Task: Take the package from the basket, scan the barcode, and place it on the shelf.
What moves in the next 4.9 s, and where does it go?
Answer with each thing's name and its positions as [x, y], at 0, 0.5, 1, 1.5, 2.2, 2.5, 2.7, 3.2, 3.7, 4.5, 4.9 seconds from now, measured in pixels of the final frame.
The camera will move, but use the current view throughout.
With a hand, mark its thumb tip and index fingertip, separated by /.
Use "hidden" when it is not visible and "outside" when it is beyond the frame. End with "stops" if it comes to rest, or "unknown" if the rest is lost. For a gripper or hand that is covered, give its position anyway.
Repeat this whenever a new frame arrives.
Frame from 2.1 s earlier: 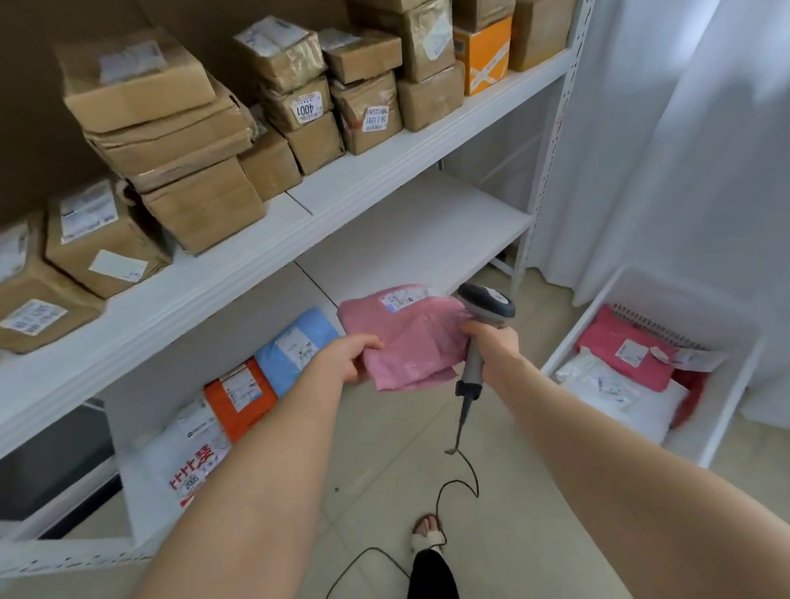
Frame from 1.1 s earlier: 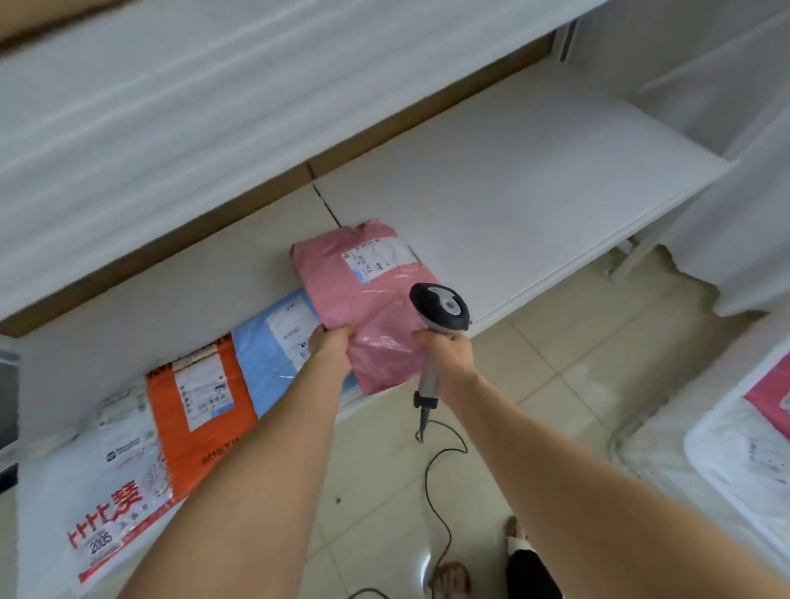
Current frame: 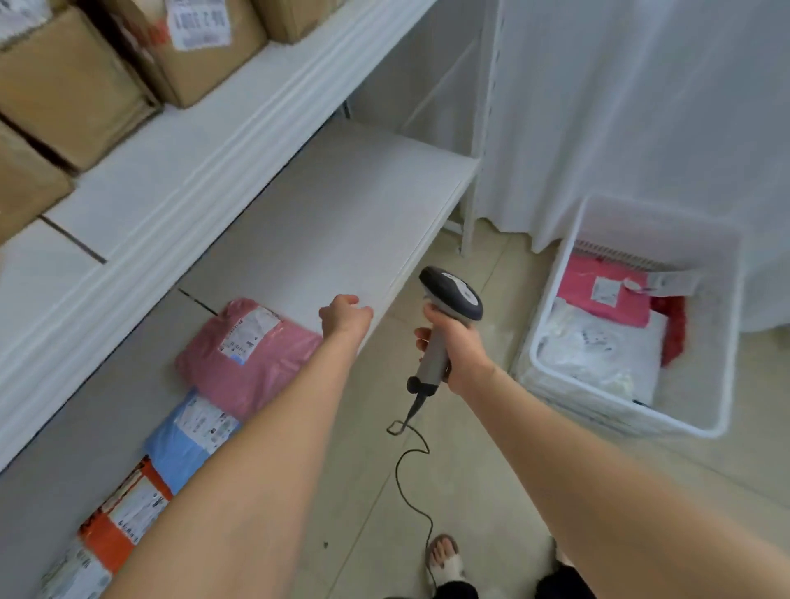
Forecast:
corded barcode scanner: [443, 321] [728, 328] outside [696, 362] [666, 363] [711, 349] [763, 330] outside outside outside outside
flat white padded envelope: hidden hidden [615, 376] [615, 376] [596, 379] [639, 329] [666, 303] outside outside outside outside
left hand: [364, 312]/[355, 299] [606, 291]/[594, 275] [708, 329]/[692, 314] [633, 366]/[622, 343] [592, 351]/[593, 353] [625, 303]/[622, 301] [648, 277]/[642, 276] outside outside [762, 150]/[687, 142] [712, 142]/[651, 141]
right hand: [421, 309]/[426, 315] [706, 307]/[702, 317] outside [686, 345]/[679, 356] [658, 347]/[651, 357] [698, 336]/[693, 343] [745, 318]/[743, 324] outside outside outside outside

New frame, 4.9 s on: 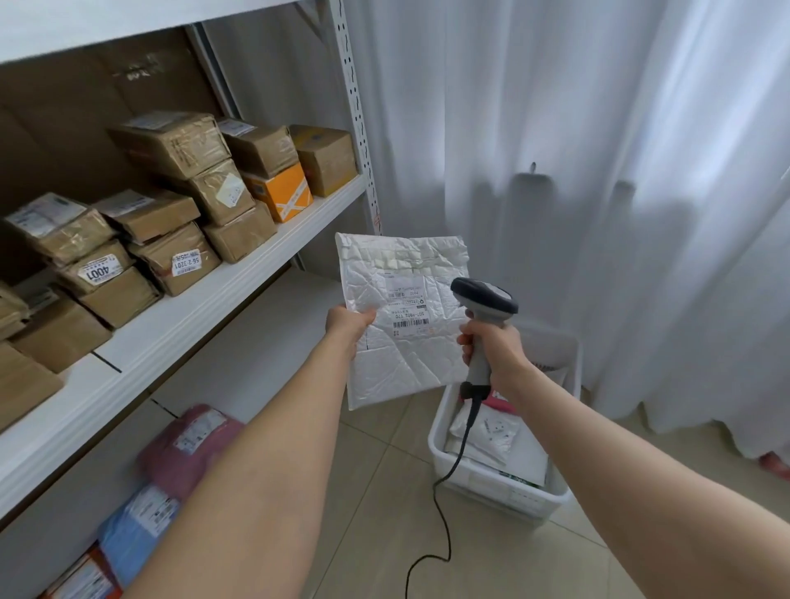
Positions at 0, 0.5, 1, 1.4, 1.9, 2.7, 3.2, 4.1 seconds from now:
corded barcode scanner: [483, 325] [460, 331] [468, 328] [467, 327] [464, 322] [336, 375] [286, 379] [205, 467]
flat white padded envelope: [402, 316] [405, 318] [406, 318] [406, 318] [393, 317] [278, 389] [250, 411] [149, 479]
left hand: [378, 315]/[367, 313] [379, 316]/[366, 315] [381, 316]/[369, 313] [381, 317]/[368, 314] [371, 317]/[359, 315] [261, 404]/[257, 397] [236, 412]/[231, 412] [123, 497]/[116, 496]
right hand: [460, 333]/[462, 325] [438, 331]/[442, 332] [446, 333]/[448, 333] [446, 331]/[448, 332] [441, 323]/[444, 323] [311, 372]/[320, 376] [266, 381]/[271, 384] [185, 472]/[196, 471]

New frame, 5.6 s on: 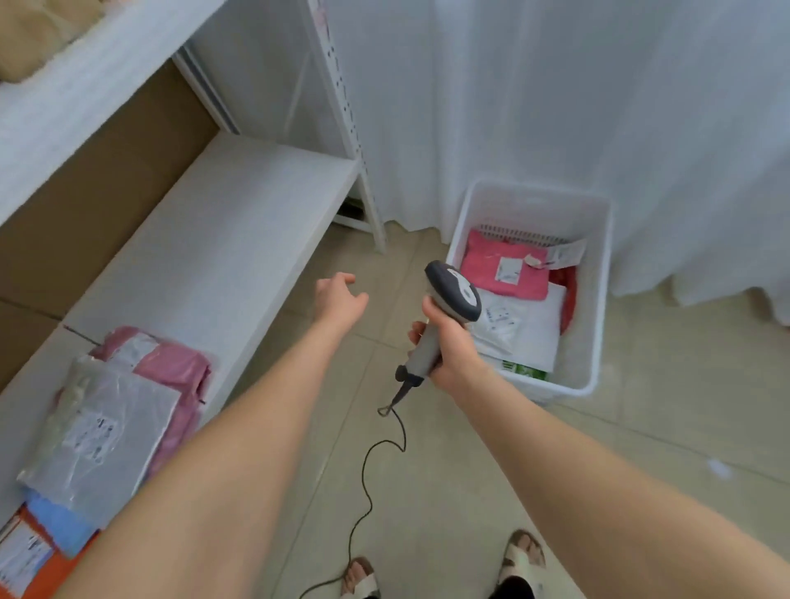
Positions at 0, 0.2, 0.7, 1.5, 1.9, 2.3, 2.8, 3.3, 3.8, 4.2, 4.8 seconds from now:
corded barcode scanner: [441, 317] [536, 308] [588, 292] [536, 314] [536, 313] [562, 265] [603, 167] [729, 188] [744, 162] [350, 192] [209, 288]
small puffy white plastic package: [496, 321] [496, 321] [496, 321] [493, 316] [497, 313] [506, 260] [532, 139] [599, 162] [488, 181] [214, 262] [128, 270]
left hand: [359, 294]/[350, 277] [448, 280]/[438, 265] [518, 276]/[504, 264] [486, 298]/[459, 297] [490, 296]/[473, 298] [506, 235]/[487, 243] [508, 119]/[480, 153] [561, 164]/[527, 170] [443, 97]/[435, 174] [136, 161]/[194, 223] [102, 293]/[116, 297]
right hand: [417, 302]/[422, 309] [515, 288]/[515, 296] [576, 269]/[565, 287] [528, 302]/[523, 311] [526, 302]/[523, 309] [549, 256]/[549, 259] [589, 138]/[573, 152] [704, 155]/[675, 163] [663, 143]/[648, 141] [279, 206]/[298, 195] [140, 285]/[169, 280]

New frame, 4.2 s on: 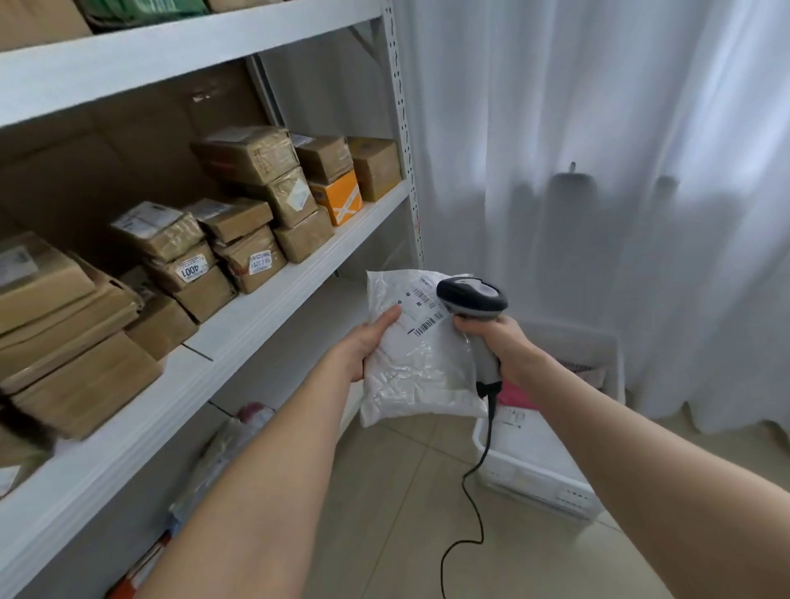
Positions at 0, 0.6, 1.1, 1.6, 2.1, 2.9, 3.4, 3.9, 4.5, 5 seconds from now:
corded barcode scanner: [478, 324] [428, 353] [414, 361] [417, 357] [402, 358] [363, 409] [296, 487] [238, 522] [240, 521] [296, 479]
small puffy white plastic package: [417, 346] [362, 350] [366, 366] [368, 365] [359, 368] [314, 432] [231, 511] [186, 540] [190, 547] [178, 536]
left hand: [406, 309]/[403, 331] [356, 358]/[350, 362] [363, 367]/[352, 376] [361, 367]/[349, 380] [350, 369]/[340, 383] [297, 430]/[289, 448] [201, 515]/[196, 528] [160, 567]/[150, 562] [157, 560]/[150, 550] [234, 480]/[239, 461]
right hand: [454, 327]/[456, 323] [406, 350]/[409, 350] [393, 361]/[396, 362] [398, 357]/[402, 360] [381, 357]/[386, 359] [345, 420]/[352, 415] [283, 498]/[288, 493] [225, 535]/[228, 530] [225, 531]/[231, 525] [281, 486]/[285, 480]

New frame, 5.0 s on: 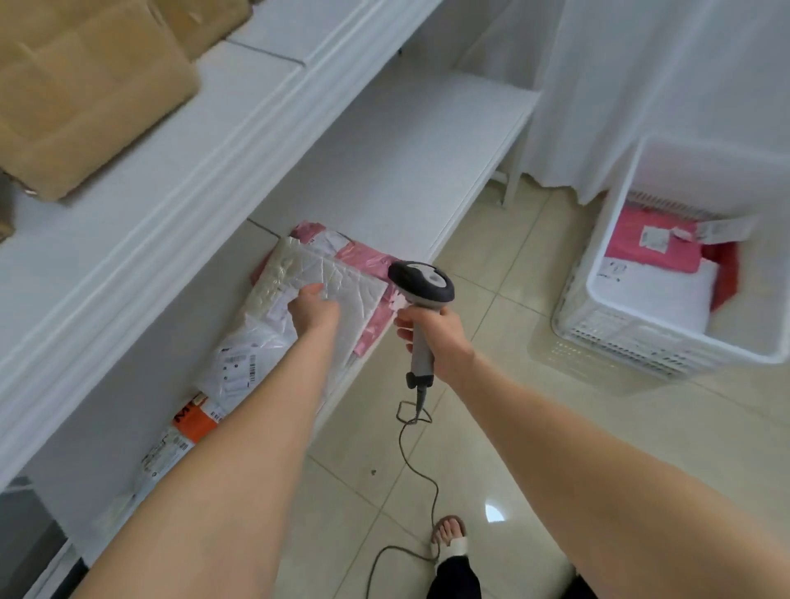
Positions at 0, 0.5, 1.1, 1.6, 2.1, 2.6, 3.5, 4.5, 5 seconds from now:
corded barcode scanner: [422, 312] [772, 268] outside outside [728, 267] [721, 273] [693, 287] outside outside
bright pink mailer bag: [654, 238] [654, 238] [654, 238] [654, 238] [654, 238] [657, 251] [636, 281] [771, 137] outside
left hand: [320, 309]/[320, 287] [597, 233]/[600, 214] [765, 213]/[763, 209] [721, 234]/[715, 232] [654, 271]/[659, 265] [667, 283]/[670, 283] [657, 252]/[622, 247] [784, 132]/[749, 135] outside
right hand: [400, 321]/[406, 313] [758, 235]/[736, 256] outside outside/[782, 243] [717, 256]/[712, 262] [713, 260]/[702, 266] [686, 273]/[677, 285] outside outside

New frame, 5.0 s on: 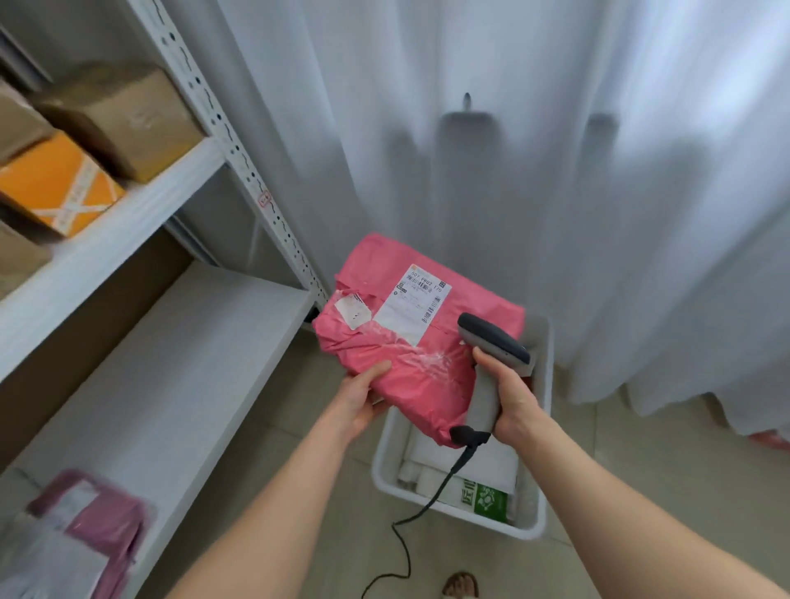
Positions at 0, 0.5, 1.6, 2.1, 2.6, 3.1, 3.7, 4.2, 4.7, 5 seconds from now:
corded barcode scanner: [489, 371] [447, 419] [79, 569] [12, 591] [29, 577] [27, 589] [18, 570] [69, 523] [185, 465] [162, 462]
bright pink mailer bag: [417, 333] [322, 398] [97, 495] [106, 505] [124, 489] [111, 499] [118, 492] [117, 485] [69, 494] [61, 523]
left hand: [392, 366]/[385, 357] [172, 399]/[203, 394] [51, 560]/[63, 537] [63, 562]/[74, 546] [81, 543]/[87, 535] [79, 547]/[62, 551] [83, 543]/[80, 534] [75, 527]/[85, 518] [51, 521]/[53, 526] [30, 545]/[22, 548]
right hand: [463, 352]/[458, 357] [412, 422]/[409, 408] [47, 583]/[49, 573] outside [20, 580]/outside outside [11, 574]/outside [49, 533]/[49, 530] [171, 472]/[173, 472] [139, 470]/[137, 466]

